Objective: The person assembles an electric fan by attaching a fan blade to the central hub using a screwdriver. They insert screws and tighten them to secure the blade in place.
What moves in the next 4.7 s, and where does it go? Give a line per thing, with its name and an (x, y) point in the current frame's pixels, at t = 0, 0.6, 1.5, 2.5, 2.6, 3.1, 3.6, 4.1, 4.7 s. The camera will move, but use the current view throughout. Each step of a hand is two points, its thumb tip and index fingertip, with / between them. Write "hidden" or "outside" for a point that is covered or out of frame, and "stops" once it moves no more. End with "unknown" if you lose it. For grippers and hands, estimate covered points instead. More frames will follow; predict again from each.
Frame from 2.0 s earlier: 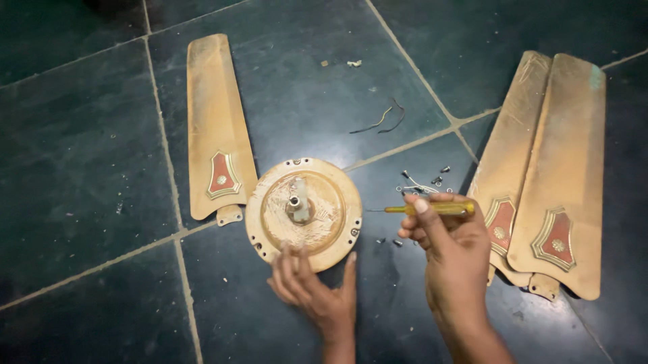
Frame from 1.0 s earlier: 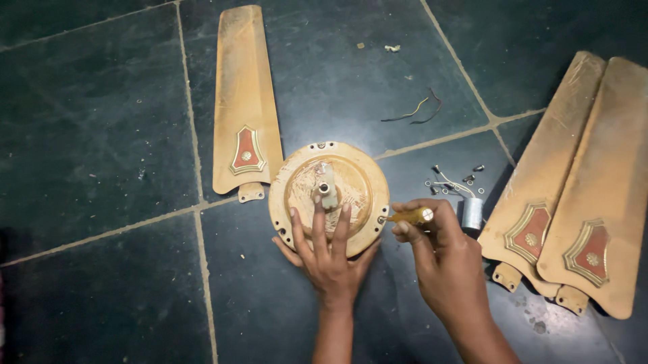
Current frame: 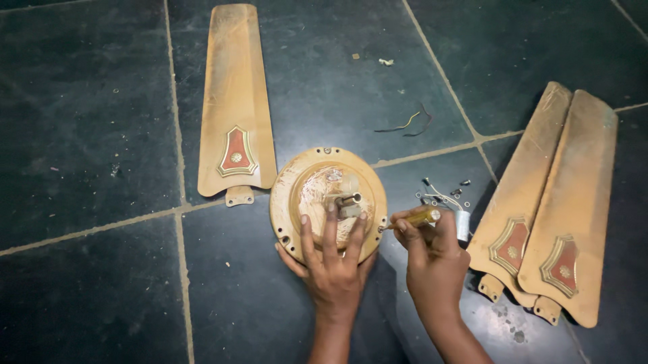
yellow-handled screwdriver: (415, 219) (623, 225) (574, 242) (579, 242) (580, 243) (563, 236) (519, 233) (556, 223) (591, 245)
small metal screw: (426, 181) (426, 181) (426, 181) hidden hidden (463, 213) (470, 219) (518, 215) (578, 209)
left hand: (377, 244)/(363, 217) (376, 242)/(351, 215) (352, 279)/(326, 268) (468, 193)/(472, 179) (463, 191)/(467, 188) (473, 216)/(470, 208) (479, 224)/(479, 214) (471, 219)/(455, 189) (485, 204)/(488, 193)
right hand: (405, 222)/(412, 217) (624, 223)/(632, 218) (592, 234)/(582, 219) (602, 227)/(588, 218) (602, 227)/(588, 219) (556, 220)/(543, 216) (489, 225)/(483, 219) (529, 212)/(522, 207) (603, 217)/(587, 214)

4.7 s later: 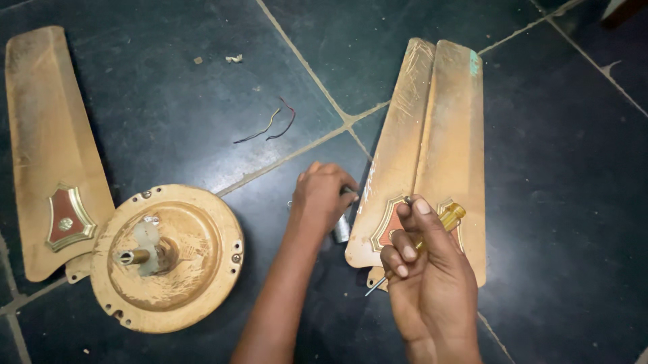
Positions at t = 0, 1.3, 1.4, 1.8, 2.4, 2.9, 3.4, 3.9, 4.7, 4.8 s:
yellow-handled screwdriver: (423, 241) (416, 242) (419, 248) (401, 243) (330, 259) (255, 290) (254, 291) (250, 294) (246, 295) (244, 296)
small metal screw: (409, 200) (395, 206) (403, 205) (383, 206) (297, 243) (204, 301) (199, 304) (191, 313) (186, 320) (184, 321)
small metal washer: hidden (315, 200) (315, 200) (316, 199) (252, 245) (180, 300) (189, 307) (181, 321) stops
left hand: (355, 198)/(355, 186) (287, 225)/(284, 214) (298, 215)/(295, 206) (318, 198)/(312, 196) (249, 252)/(244, 239) (180, 307)/(178, 292) (194, 315)/(187, 297) (186, 330)/(178, 310) (193, 328)/(182, 313) (189, 330)/(176, 315)
right hand: (427, 208)/(417, 204) (414, 208)/(402, 208) (424, 210)/(414, 207) (401, 210)/(391, 208) (314, 241)/(308, 237) (219, 303)/(222, 289) (221, 305)/(223, 290) (217, 312)/(217, 294) (223, 306)/(212, 301) (223, 306)/(212, 301)

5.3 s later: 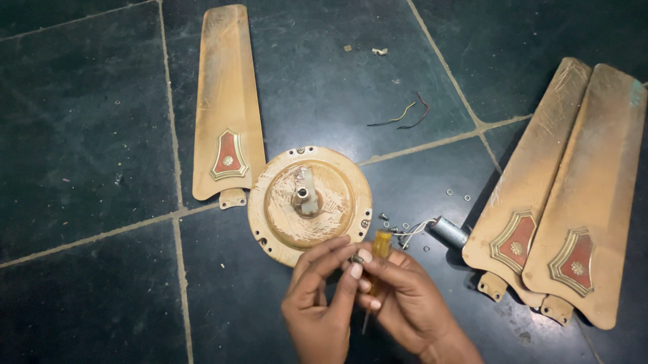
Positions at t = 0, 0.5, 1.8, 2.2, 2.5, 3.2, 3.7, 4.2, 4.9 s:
yellow-handled screwdriver: (378, 263) (376, 255) (368, 262) (366, 259) (367, 259) (366, 260) (377, 261) (368, 252) (348, 249)
small metal screw: (356, 259) hidden (281, 261) (311, 269) (317, 266) stops
left hand: (355, 268)/(350, 247) (306, 268)/(301, 251) (279, 271)/(273, 258) (308, 275)/(303, 267) (316, 275)/(312, 265) (319, 272)/(316, 264) (329, 277)/(308, 263) (319, 273)/(311, 268) (326, 269)/(315, 263)
right hand: (369, 258)/(354, 255) (354, 258)/(344, 257) (349, 259)/(352, 232) (345, 259)/(351, 230) (351, 261)/(355, 235) (351, 257)/(354, 228) (379, 234)/(368, 220) (371, 236)/(365, 221) (358, 259)/(361, 230)

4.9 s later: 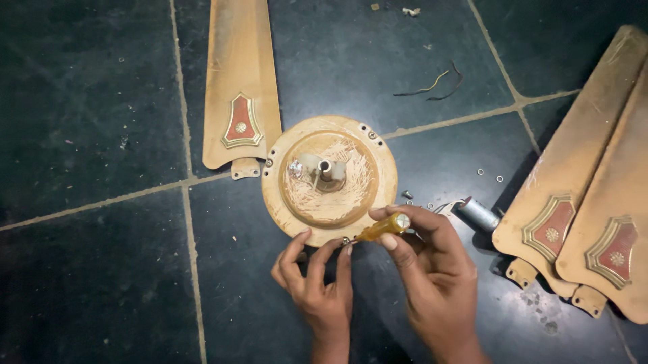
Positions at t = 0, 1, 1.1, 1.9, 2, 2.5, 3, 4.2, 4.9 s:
yellow-handled screwdriver: (380, 229) (373, 247) (374, 251) (337, 251) (352, 257) (368, 264) (361, 266) (362, 248) hidden
round tan fan motor hub: (329, 181) (331, 181) (331, 183) (333, 179) (330, 179) (331, 178) (327, 182) (326, 185) (359, 198)
left hand: (348, 249)/(337, 242) (356, 252)/(333, 243) (360, 254)/(334, 244) (349, 246)/(346, 234) (355, 251)/(349, 238) (362, 262)/(345, 244) (356, 257)/(346, 241) (355, 255)/(328, 233) (311, 257)/(320, 232)
right hand: (391, 240)/(396, 210) (367, 259)/(389, 235) (362, 262)/(392, 239) (356, 268)/(353, 226) (354, 268)/(351, 228) (350, 277)/(372, 251) (352, 275)/(351, 244) (352, 257)/(357, 234) (371, 270)/(359, 244)

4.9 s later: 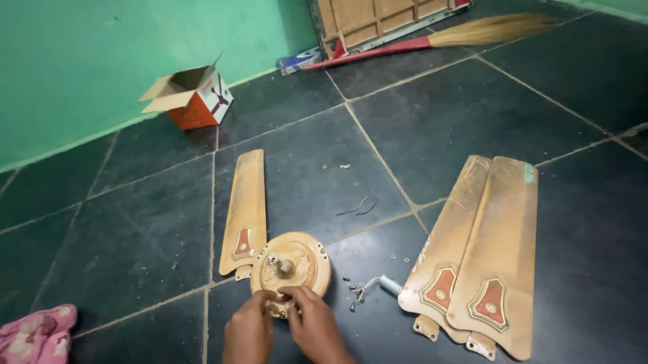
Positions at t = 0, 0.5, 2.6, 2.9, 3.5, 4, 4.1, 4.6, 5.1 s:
yellow-handled screwdriver: hidden hidden hidden hidden (179, 312) (244, 311) (244, 314) (238, 310) (258, 311)
round tan fan motor hub: (291, 269) (289, 271) (264, 251) (255, 264) (269, 286) stops
left hand: (267, 309)/(271, 293) (261, 313)/(260, 316) (213, 263)/(208, 260) (194, 269)/(196, 266) (175, 322)/(182, 312) (212, 323)/(201, 306) (221, 330)/(204, 309) (248, 310)/(227, 315) (252, 317)/(245, 311)
right hand: (290, 305)/(283, 290) (275, 336)/(270, 300) unknown

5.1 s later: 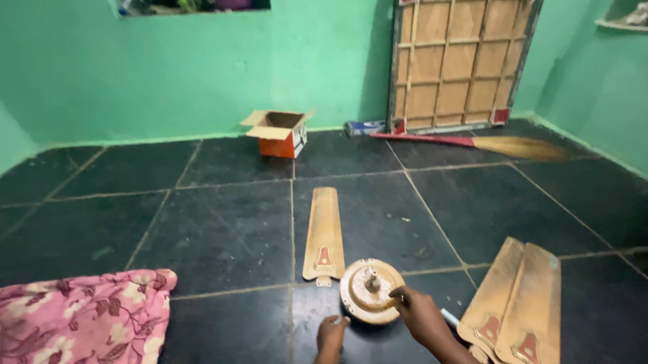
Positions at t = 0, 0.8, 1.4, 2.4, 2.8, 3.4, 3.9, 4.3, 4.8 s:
yellow-handled screwdriver: (397, 299) (366, 294) (353, 295) (342, 293) (342, 298) (335, 303) (310, 302) (329, 305) (338, 317)
round tan fan motor hub: (372, 290) (372, 290) (372, 290) (371, 288) (369, 289) (359, 305) (347, 326) (347, 317) (347, 317)
left hand: (352, 314)/(339, 310) (344, 320)/(334, 313) (330, 320)/(328, 315) (350, 296)/(346, 290) (350, 300)/(347, 292) (341, 301)/(338, 299) (324, 302)/(317, 292) (340, 308)/(330, 303) (315, 319)/(310, 317)
right hand: (396, 304)/(392, 293) (371, 296)/(366, 288) (358, 295)/(353, 287) (369, 281)/(376, 271) (363, 275)/(379, 278) (350, 294)/(363, 298) (345, 315)/(359, 314) (337, 320)/(336, 300) (333, 334)/(331, 308)

